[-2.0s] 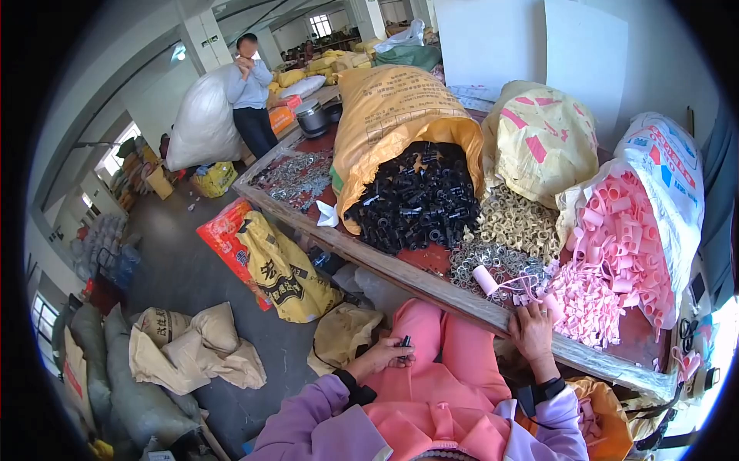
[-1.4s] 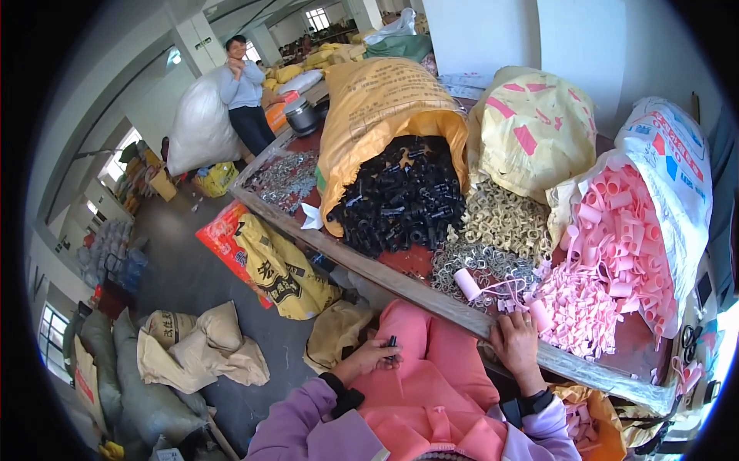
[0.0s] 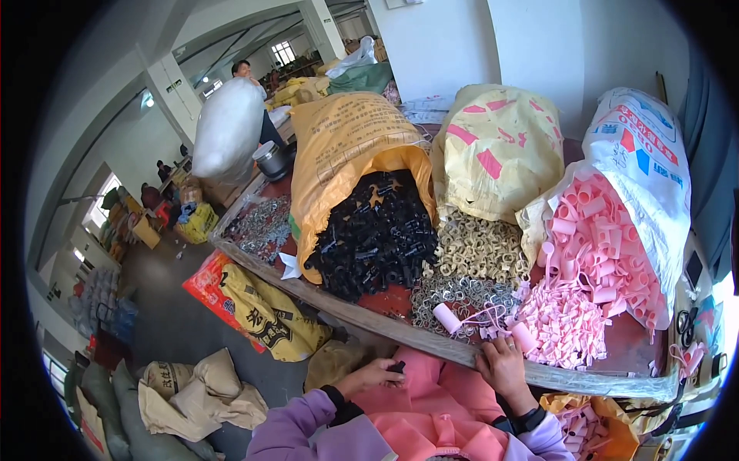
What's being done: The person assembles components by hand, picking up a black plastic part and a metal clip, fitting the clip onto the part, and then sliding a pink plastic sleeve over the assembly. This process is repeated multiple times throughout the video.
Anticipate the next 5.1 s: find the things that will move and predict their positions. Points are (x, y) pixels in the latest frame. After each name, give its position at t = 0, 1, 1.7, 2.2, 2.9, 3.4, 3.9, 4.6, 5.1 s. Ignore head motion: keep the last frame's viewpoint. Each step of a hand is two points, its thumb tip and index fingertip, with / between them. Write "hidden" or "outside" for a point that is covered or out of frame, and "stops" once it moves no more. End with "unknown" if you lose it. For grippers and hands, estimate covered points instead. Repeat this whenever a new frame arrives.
black plastic part: (396, 369) (396, 332) (400, 318) (402, 327) (431, 336) (428, 329) stops
pink plastic sleeve with loop handle: (449, 318) (449, 318) (449, 318) (449, 318) (449, 318) (449, 318) (442, 314) (568, 408) hidden
pink plastic sleeve with loop handle: (522, 337) (522, 337) (522, 337) (522, 337) (522, 337) (522, 337) (522, 337) (522, 337) (483, 337)
left hand: (404, 377)/(404, 376) (409, 332)/(404, 330) (413, 320)/(409, 319) (411, 329)/(414, 329) (425, 334)/(436, 331) (419, 325)/(431, 322) stops

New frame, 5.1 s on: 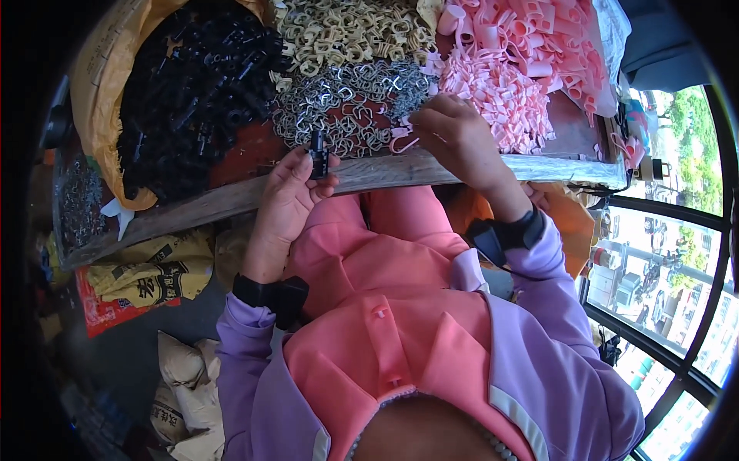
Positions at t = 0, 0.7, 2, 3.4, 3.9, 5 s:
black plastic part: (319, 154) (310, 154) (344, 156) (338, 133) (318, 135) (353, 164)
pink plastic sleeve with loop handle: (406, 138) (459, 117) stops
left hand: (304, 158)/(318, 148) (334, 158)/(333, 145) (367, 151)/(367, 152) (326, 124)/(348, 119) (301, 133)/(322, 130) (336, 167)/(354, 162)
right hand: (424, 130)/(417, 119) (370, 127)/(374, 120) (380, 156)/(378, 161) (389, 137)/(388, 125) (375, 126)/(374, 117) (362, 178)/(362, 169)

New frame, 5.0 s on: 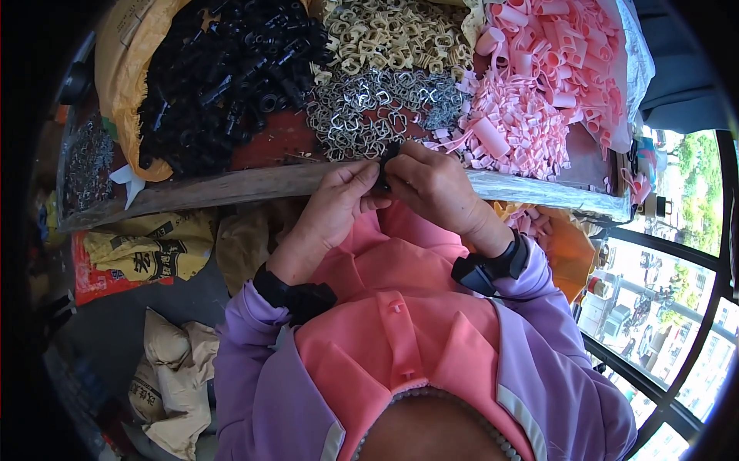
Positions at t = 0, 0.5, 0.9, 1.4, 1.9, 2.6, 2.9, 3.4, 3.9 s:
black plastic part: (386, 166) (376, 173) (366, 171) (371, 184) (377, 187) (384, 195) (381, 191) (361, 182) (340, 172)
left hand: (370, 166)/(387, 164) (360, 176)/(378, 175) (350, 176)/(365, 172) (357, 195)/(370, 184) (363, 193)/(378, 184) (373, 205)/(384, 194) (367, 196)/(382, 189) (345, 186)/(361, 180) (327, 180)/(344, 176)
right hand: (394, 181)/(396, 173) (384, 187)/(387, 173) (383, 207)/(371, 185) (383, 233)/(375, 200) (382, 227)/(382, 191) (386, 237)/(385, 201) (391, 234)/(389, 197) (373, 174)/(369, 148) (374, 124)/(371, 122)

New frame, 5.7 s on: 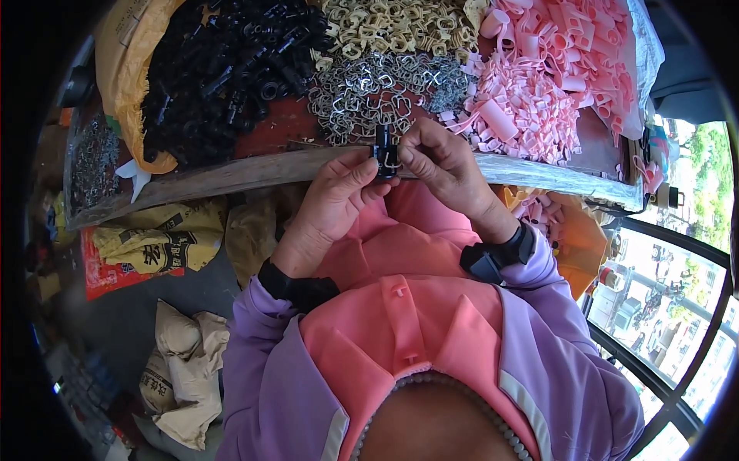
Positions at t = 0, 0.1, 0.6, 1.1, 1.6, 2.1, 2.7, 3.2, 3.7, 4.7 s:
black plastic part: (385, 152) (385, 154) (377, 154) (374, 148) (387, 166) (374, 156) (347, 158) (351, 153) (317, 171) hidden
metal wire clip: (391, 160) (396, 159) (394, 155) (409, 152) (394, 171) (377, 163) (351, 165) hidden hidden hidden
left hand: (365, 160)/(382, 151) (366, 162)/(384, 154) (358, 160)/(380, 153) (359, 159)/(373, 148) (368, 170)/(386, 164) (362, 161)/(377, 156) (334, 166)/(351, 158) (344, 173)/(358, 150) (320, 189)/(332, 171) (353, 123)/(358, 129)
right hand: (403, 152)/(406, 157) (407, 153)/(411, 156) (401, 156)/(402, 158) (411, 154)/(416, 155) (404, 178)/(406, 171) (409, 142)/(413, 134) (411, 56)/(415, 50) (375, 140)/(385, 148) (341, 147)/(338, 153) (374, 93)/(375, 93)

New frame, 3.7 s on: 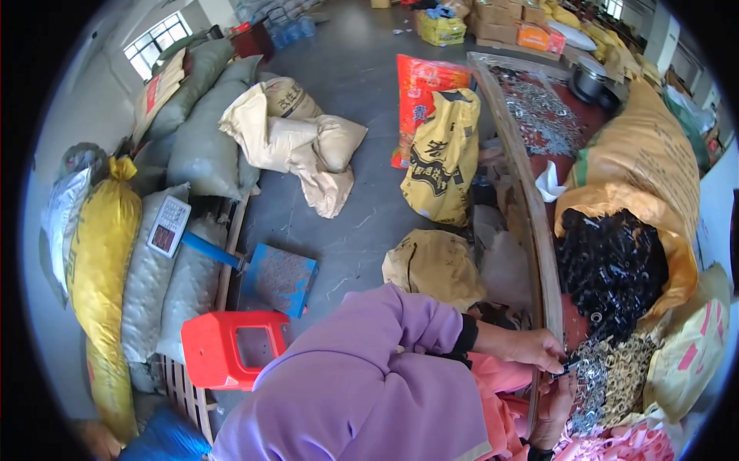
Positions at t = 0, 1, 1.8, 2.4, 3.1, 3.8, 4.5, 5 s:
black plastic part: (566, 366) hidden hidden hidden (582, 382) (563, 429) (560, 420) (563, 413)
beige plastic clip: hidden hidden hidden hidden (583, 400) (567, 432) (567, 422) (561, 414)
left hand: (559, 371)/(562, 373) (580, 377)/(575, 380) (587, 365)/(590, 357) (582, 358)/(582, 352) (583, 374)/(579, 381) (568, 421)/(562, 427) (568, 410)/(558, 417) (564, 410)/(558, 416)
right hand: (564, 371)/(558, 368) (596, 386)/(592, 385) (574, 363)/(569, 366) (573, 395)/(572, 396) (589, 403)/(591, 399) (570, 435)/(569, 434) (575, 423)/(571, 423) (553, 438)/(552, 439)

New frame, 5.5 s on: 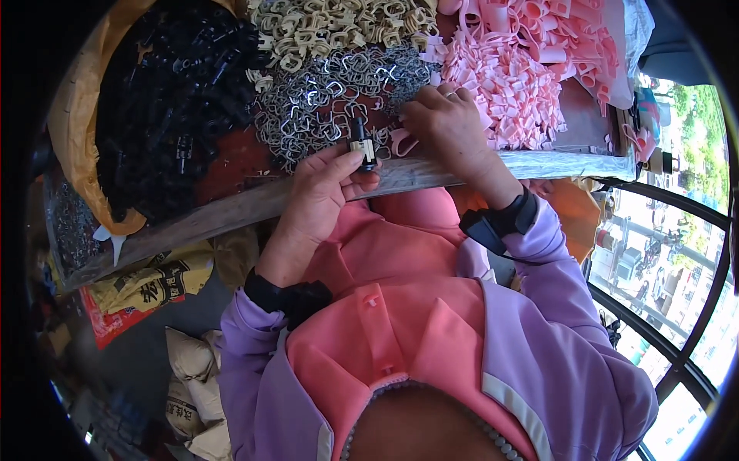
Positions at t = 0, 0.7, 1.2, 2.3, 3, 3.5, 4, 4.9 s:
black plastic part: (363, 146) (380, 155) (407, 142) (395, 166) (402, 180) (427, 208) (442, 207) hidden
pink plastic sleeve with loop handle: (467, 113) (467, 113) (467, 113) (543, 98) (436, 181) (435, 214) (446, 212) hidden
beige plastic clip: (363, 150) (382, 160) hidden (389, 175) (402, 180) hidden hidden hidden
small pink plastic button: hidden (412, 140) (411, 155) (397, 147) hidden hidden hidden hidden
left hand: (353, 152)/(368, 148) (372, 166)/(382, 155) (396, 156)/(411, 151) (383, 172)/(391, 156) (398, 175)/(403, 161) (413, 203)/(417, 189) (423, 195)/(410, 153) (219, 119)/(219, 93)
right hand: (416, 119)/(417, 113) (421, 140)/(410, 124) (408, 168)/(420, 148) (570, 107)/(561, 81) (426, 203)/(426, 158) (420, 242)/(423, 190) (450, 269)/(406, 187) (469, 149)/(469, 142)

